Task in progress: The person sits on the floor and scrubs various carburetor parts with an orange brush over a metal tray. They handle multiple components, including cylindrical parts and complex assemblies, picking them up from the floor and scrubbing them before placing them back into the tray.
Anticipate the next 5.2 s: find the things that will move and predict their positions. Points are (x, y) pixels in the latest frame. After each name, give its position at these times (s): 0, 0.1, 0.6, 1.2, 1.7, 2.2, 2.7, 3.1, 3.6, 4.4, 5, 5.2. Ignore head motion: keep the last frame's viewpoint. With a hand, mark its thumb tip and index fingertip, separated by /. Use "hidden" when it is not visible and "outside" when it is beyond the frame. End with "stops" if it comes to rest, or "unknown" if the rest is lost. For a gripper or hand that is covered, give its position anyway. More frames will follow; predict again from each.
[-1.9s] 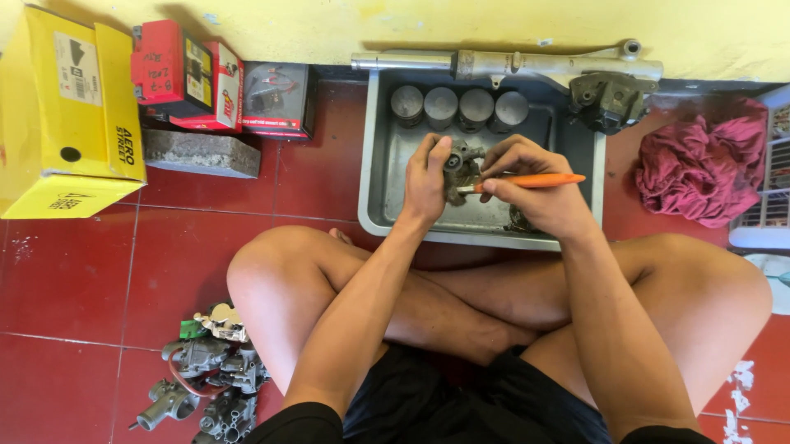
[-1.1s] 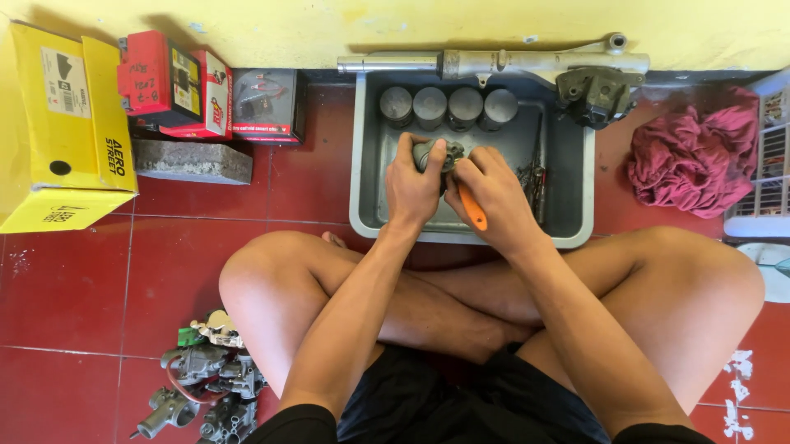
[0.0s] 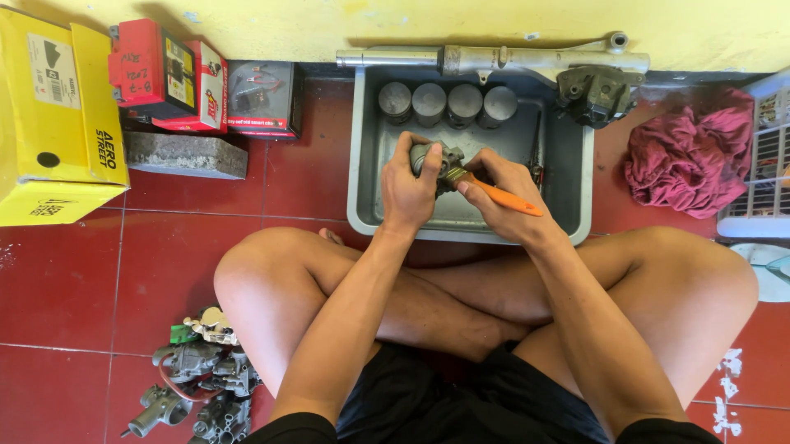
orange-handled brush: (490, 191) (491, 192) (509, 177) (522, 155) (516, 154) (486, 186) (541, 158) (521, 165) (487, 149) (473, 151) stops
small gray carburetor body: (438, 165) (438, 165) (431, 151) (427, 154) (435, 154) (432, 156) (433, 154) (451, 164) (457, 144) (441, 164) (438, 162) (433, 160)
left hand: (438, 144)/(433, 148) (436, 144)/(433, 149) (411, 124)/(427, 137) (409, 128)/(438, 135) (406, 129)/(420, 139) (421, 138)/(420, 140) (401, 130)/(420, 142) (429, 134)/(441, 149) (439, 133)/(437, 126) (451, 145)/(427, 150) (445, 149)/(415, 150) (435, 145)/(406, 143)
right hand: (463, 183)/(467, 175) (464, 185)/(466, 175) (487, 170)/(464, 180) (492, 156)/(492, 129) (478, 162)/(486, 145) (456, 179)/(452, 170) (508, 167)/(512, 151) (483, 174)/(484, 160) (437, 174)/(466, 146) (444, 160)/(451, 163) (438, 179)/(449, 155) (443, 175)/(449, 152)

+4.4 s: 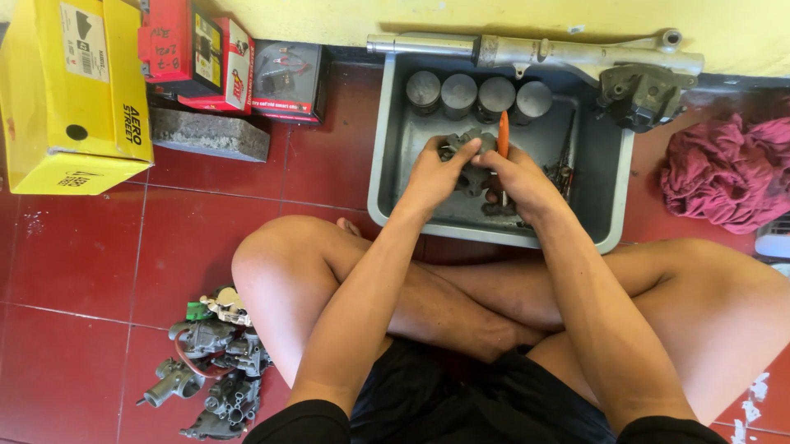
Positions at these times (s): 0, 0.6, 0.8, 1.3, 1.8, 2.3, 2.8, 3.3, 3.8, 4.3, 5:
orange-handled brush: (504, 148) (497, 155) (500, 152) (497, 151) (497, 155) (493, 161) (479, 161) (464, 178) (468, 171) (471, 172) (480, 161)
small gray carburetor body: (469, 159) (465, 157) (461, 154) (477, 152) (476, 163) (479, 173) (448, 137) (432, 138) (428, 131) (424, 131) (423, 125)
left hand: (482, 140)/(455, 143) (474, 144)/(441, 143) (464, 139)/(433, 135) (460, 136)/(458, 128) (468, 156)/(467, 143) (482, 163)/(466, 158) (471, 165)/(465, 147) (455, 180)/(444, 159) (461, 172)/(455, 142) (474, 183)/(444, 133) (456, 147)/(431, 132)
right hand: (473, 156)/(479, 158) (464, 175)/(476, 151) (470, 171)/(477, 147) (478, 178)/(515, 147) (476, 181)/(500, 151) (483, 192)/(507, 166) (476, 184)/(464, 158) (477, 193)/(452, 149) (481, 184)/(465, 144) (481, 183)/(466, 148) (482, 171)/(474, 142)

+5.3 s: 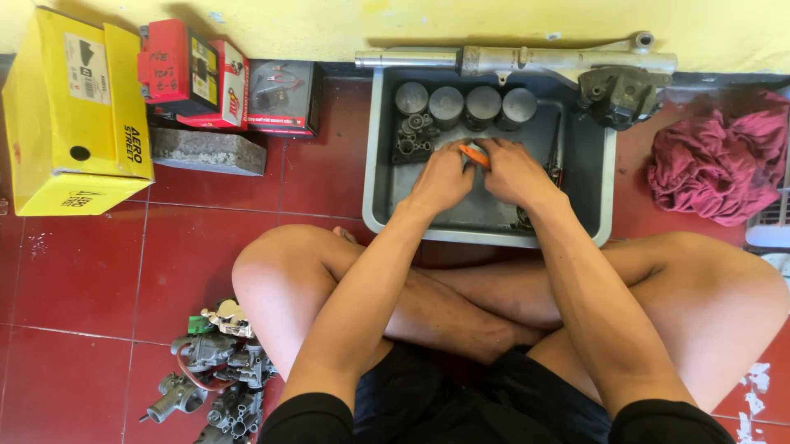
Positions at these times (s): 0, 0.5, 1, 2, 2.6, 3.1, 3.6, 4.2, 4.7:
orange-handled brush: (476, 157) (486, 151) (510, 141) (334, 219) (230, 386) (220, 392) (226, 368) (210, 359) (159, 423)
gray carburetor body with round ports: (236, 411) (236, 411) (236, 411) (236, 411) (236, 411) (224, 413) (225, 415) (225, 415) outside
left hand: (474, 163)/(472, 142) (468, 164)/(450, 130) (481, 178)/(485, 142) (311, 216)/(306, 184) (214, 439)/outside (239, 420)/(204, 417) (169, 395)/(131, 405) (248, 421)/(199, 417) outside
right hand: (489, 172)/(479, 145) (497, 166)/(490, 151) (512, 161)/(514, 138) (290, 227)/(288, 225) (257, 395)/(233, 365) (245, 408)/(221, 375) (238, 382)/(233, 362) (211, 374)/(214, 363) (112, 415)/(121, 419)

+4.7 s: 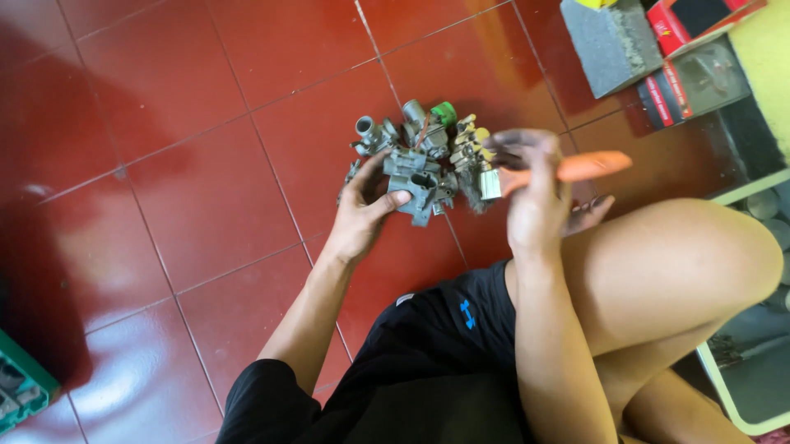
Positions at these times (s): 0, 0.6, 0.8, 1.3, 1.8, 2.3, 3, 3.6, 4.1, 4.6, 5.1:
orange-handled brush: (543, 176) outside outside outside outside outside outside outside outside outside outside
gray carburetor body with round ports: (413, 185) outside outside outside outside outside outside (788, 297) outside outside outside
left hand: (412, 196)/(394, 150) outside outside outside outside outside outside outside outside outside outside
right hand: (553, 137)/(504, 136) outside outside outside outside outside outside outside outside outside outside

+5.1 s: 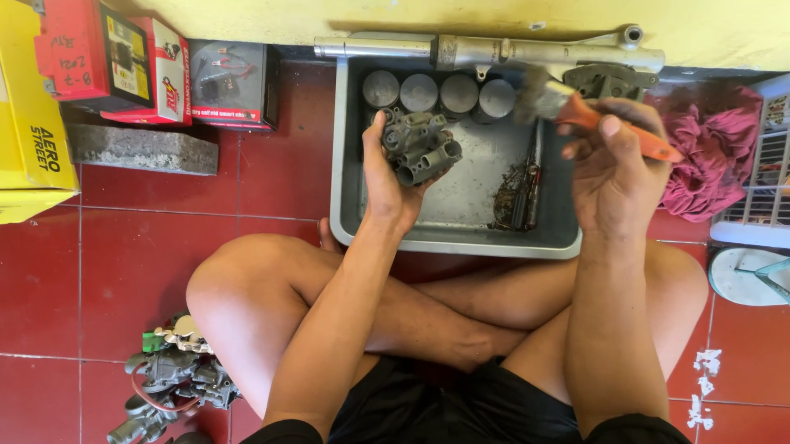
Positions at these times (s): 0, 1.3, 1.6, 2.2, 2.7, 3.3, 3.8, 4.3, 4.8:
orange-handled brush: (592, 120) (568, 145) (500, 183) (557, 137) (508, 178) (516, 162) (504, 163) (533, 153) (471, 185)
gray carburetor body with round ports: (421, 149) (433, 155) (449, 164) (442, 159) (440, 155) (446, 165) (441, 155) (430, 149) (434, 149)
left hand: (378, 117)/(427, 116) (430, 139)/(428, 135) (446, 147)/(452, 133) (451, 151)/(444, 136) (420, 132)/(432, 127) (436, 138)/(447, 134) (438, 135)/(434, 132) (432, 132)/(418, 129) (429, 134)/(417, 127)
right hand: (606, 121)/(607, 109) (580, 124)/(597, 147) (507, 156)/(524, 171) (573, 113)/(587, 131) (527, 141)/(522, 161) (523, 136)/(530, 159) (518, 139)/(515, 162) (519, 127)/(525, 147) (456, 172)/(461, 200)

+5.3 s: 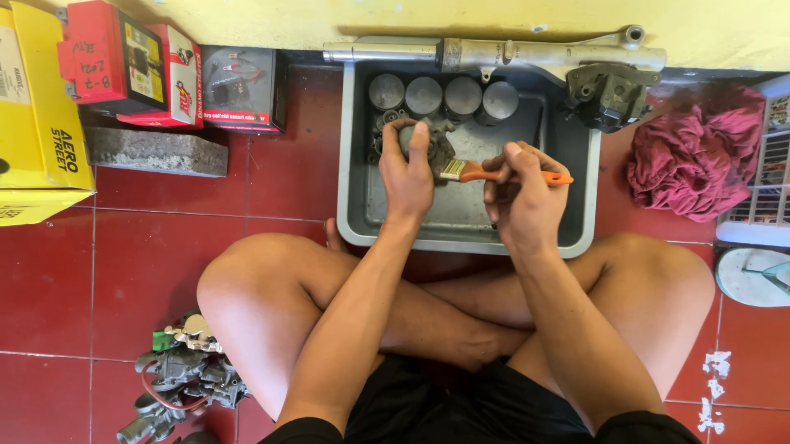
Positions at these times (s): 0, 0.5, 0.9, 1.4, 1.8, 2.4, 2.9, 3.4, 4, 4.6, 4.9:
orange-handled brush: (496, 174) (495, 169) (522, 157) (503, 170) (513, 170) (504, 168) (514, 163) (518, 145) (543, 133) (542, 142) (532, 143)
gray carburetor body with round ports: (430, 148) (452, 163) (458, 168) (443, 160) (451, 158) (447, 156) (452, 152) (445, 158) (444, 158) (437, 156) (438, 157)
left hand: (420, 125)/(418, 122) (430, 136)/(452, 135) (447, 143)/(459, 143) (428, 140)/(436, 137) (442, 139)/(446, 130) (429, 133)/(442, 126) (444, 134)/(446, 129) (418, 131)/(442, 132) (413, 131)/(442, 131) (404, 128)/(435, 127) (411, 131)/(439, 132)
right hand: (510, 145)/(504, 187) (510, 133)/(511, 156) (538, 123)/(532, 149) (504, 144)/(497, 177) (518, 136)/(508, 174) (516, 133)/(514, 158) (532, 128)/(516, 163) (516, 129)/(510, 152) (519, 127)/(529, 124) (518, 137)/(521, 136) (507, 143)/(513, 142)

